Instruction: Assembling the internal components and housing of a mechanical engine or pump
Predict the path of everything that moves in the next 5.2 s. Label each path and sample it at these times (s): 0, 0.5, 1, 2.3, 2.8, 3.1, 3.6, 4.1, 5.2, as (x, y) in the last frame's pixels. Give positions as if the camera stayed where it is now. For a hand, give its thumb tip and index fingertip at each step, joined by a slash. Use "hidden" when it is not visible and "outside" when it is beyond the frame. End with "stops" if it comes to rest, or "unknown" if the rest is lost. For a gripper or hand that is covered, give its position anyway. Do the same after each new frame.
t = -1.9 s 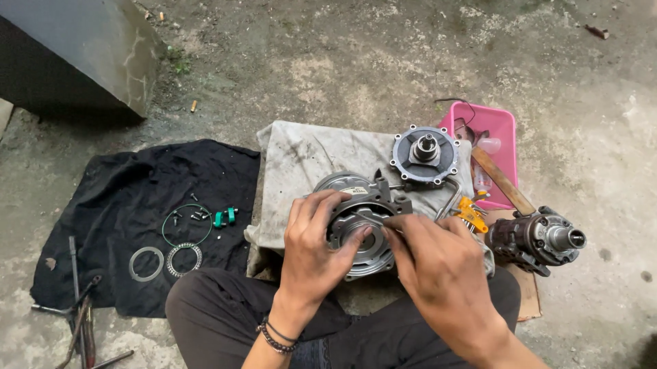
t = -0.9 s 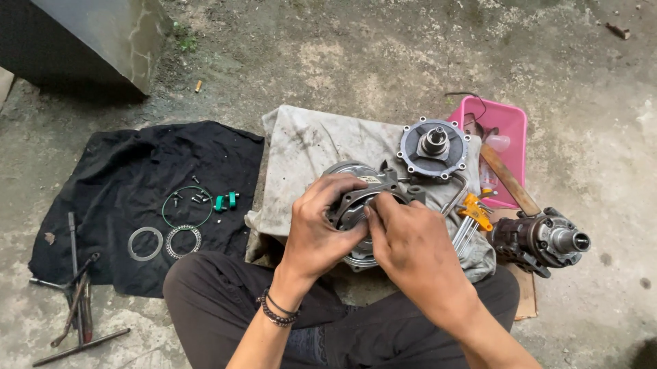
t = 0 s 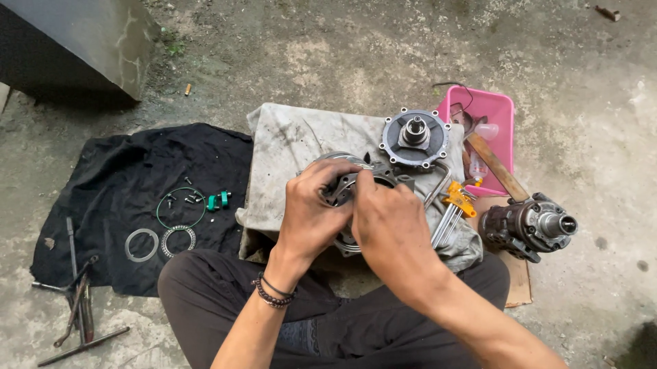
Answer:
round grey metal pump housing: (355, 200) (365, 202) (357, 189) (356, 184) (353, 192) (349, 202) (347, 197) (349, 205) (340, 202)
thin metal pick tool: hidden (397, 201) (383, 237) hidden hidden (369, 246) (366, 243) (402, 222) hidden
left hand: (362, 192)/(362, 171) (372, 198)/(366, 168) (354, 175)/(343, 147) (353, 176)/(340, 145) (352, 188)/(337, 153) (345, 202)/(328, 169) (347, 211)/(332, 172) (349, 222)/(333, 185) (343, 219)/(331, 180)
right hand: (362, 200)/(362, 192) (405, 215)/(408, 211) (391, 248)/(389, 240) (373, 229)/(374, 226) (367, 249)/(366, 235) (372, 254)/(371, 247) (369, 252)/(370, 245) (412, 241)/(411, 226) (373, 199)/(380, 198)

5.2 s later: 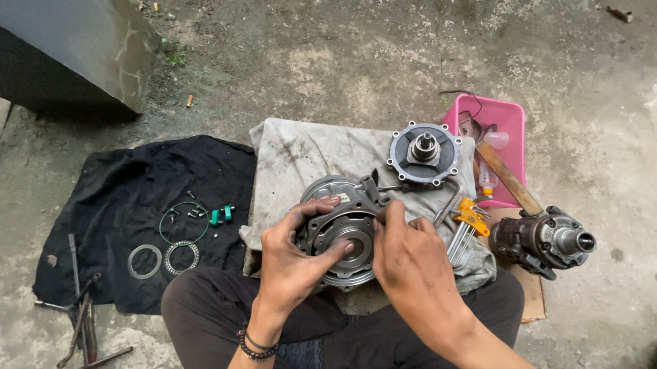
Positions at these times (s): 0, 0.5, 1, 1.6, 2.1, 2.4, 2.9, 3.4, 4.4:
left hand: (347, 249)/(333, 209) (349, 251)/(332, 207) (350, 262)/(334, 217) (346, 261)/(333, 220) (346, 257)/(332, 213) (344, 254)/(331, 211) (344, 253)/(330, 209) (339, 252)/(328, 209) (342, 241)/(328, 205)
right hand: (378, 228)/(385, 228) (383, 230)/(390, 222) (391, 256)/(394, 248) (355, 232)/(361, 229) (357, 235)/(357, 222) (351, 231)/(353, 219) (346, 226)/(362, 219) (333, 230)/(348, 223) (336, 237)/(335, 224)

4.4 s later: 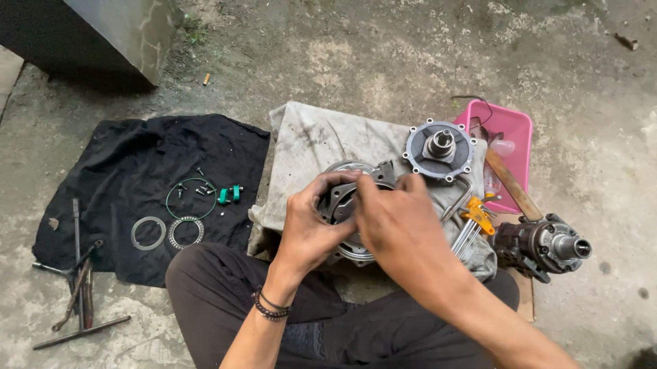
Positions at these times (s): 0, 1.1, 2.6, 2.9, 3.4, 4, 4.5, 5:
round grey metal pump housing: (361, 210) (379, 210) stops
thin metal pick tool: hidden hidden (440, 229) (434, 240) hidden hidden (419, 225) hidden
left hand: (369, 213)/(359, 178) (373, 222)/(360, 181) (370, 229)/(356, 199) (371, 229)/(356, 199) (373, 231)/(359, 200) (372, 230)/(360, 198) stops
right hand: (362, 210)/(363, 197) (410, 249)/(416, 248) (446, 245)/(451, 247) (441, 250)/(444, 247) (415, 228)/(420, 232) (416, 230)/(420, 231) (416, 233)/(423, 228) (414, 212)/(421, 211)

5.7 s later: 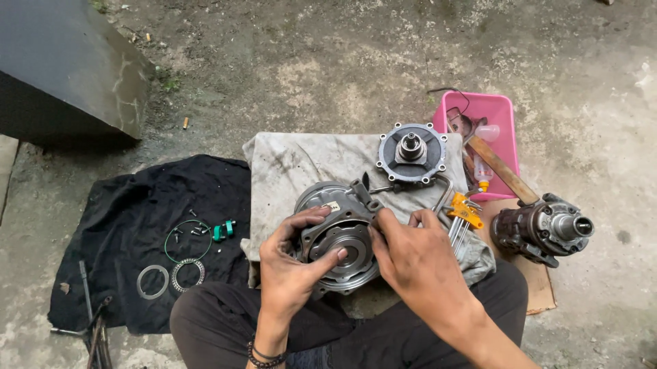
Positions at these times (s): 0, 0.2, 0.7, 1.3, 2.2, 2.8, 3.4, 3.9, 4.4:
thin metal pick tool: hidden hidden (392, 235) (340, 271) hidden hidden (431, 220) hidden hidden
left hand: (342, 257)/(323, 225) (344, 255)/(324, 222) (338, 262)/(327, 203) (290, 247)/(311, 193) (293, 273)/(319, 213) (292, 269)/(322, 217) (290, 260)/(315, 207) stops
right hand: (373, 234)/(379, 232) (369, 226)/(378, 231) (401, 244)/(407, 243) (347, 278)/(348, 273) (324, 295)/(321, 280) (321, 292)/(317, 288) (442, 242)/(445, 233) (391, 237)/(391, 215) (344, 271)/(346, 207)

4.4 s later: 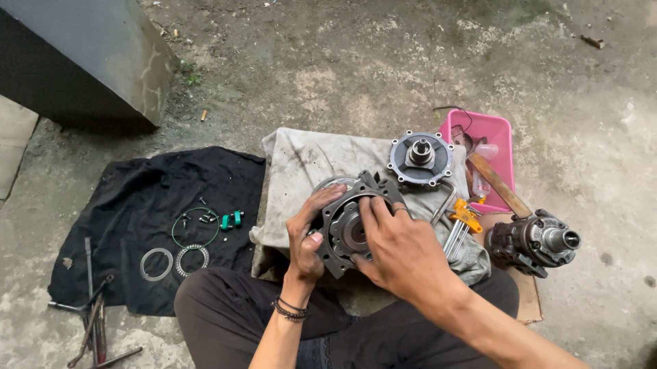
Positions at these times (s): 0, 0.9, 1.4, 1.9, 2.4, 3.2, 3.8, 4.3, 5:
left hand: (324, 238)/(346, 192) (331, 237)/(341, 188) (322, 232)/(337, 185) (359, 219)/(346, 191) (352, 227)/(352, 199) (354, 218)/(347, 203) (366, 230)/(347, 198) stops
right hand: (360, 261)/(368, 200) (346, 253)/(366, 204) (345, 249)/(366, 201) (382, 210)/(383, 178) (372, 213)/(377, 189) (373, 215)/(379, 191) (398, 213)/(396, 188) (401, 226)/(409, 218) (441, 216)/(448, 208)

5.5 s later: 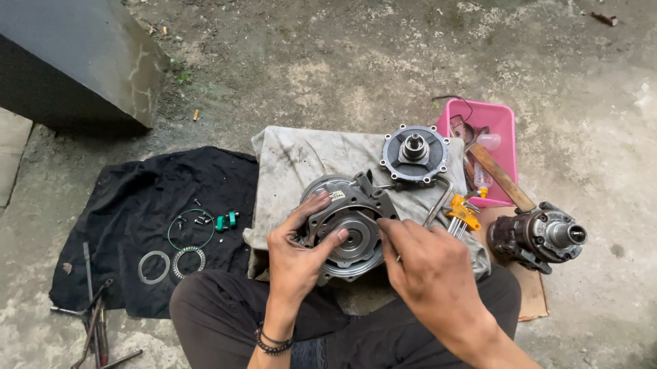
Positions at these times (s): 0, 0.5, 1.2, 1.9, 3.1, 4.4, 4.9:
round grey metal pump housing: (346, 228) (341, 229) (338, 227) (346, 219) stops
left hand: (344, 238)/(331, 204) (343, 237)/(328, 203) (342, 236)/(327, 202) (337, 216)/(321, 185) stops
right hand: (387, 241)/(382, 224) (378, 232)/(366, 211) (367, 232)/(367, 234) (392, 271)/(388, 258) (366, 264)/(365, 262) (373, 270)/(370, 259) (371, 270)/(370, 258)

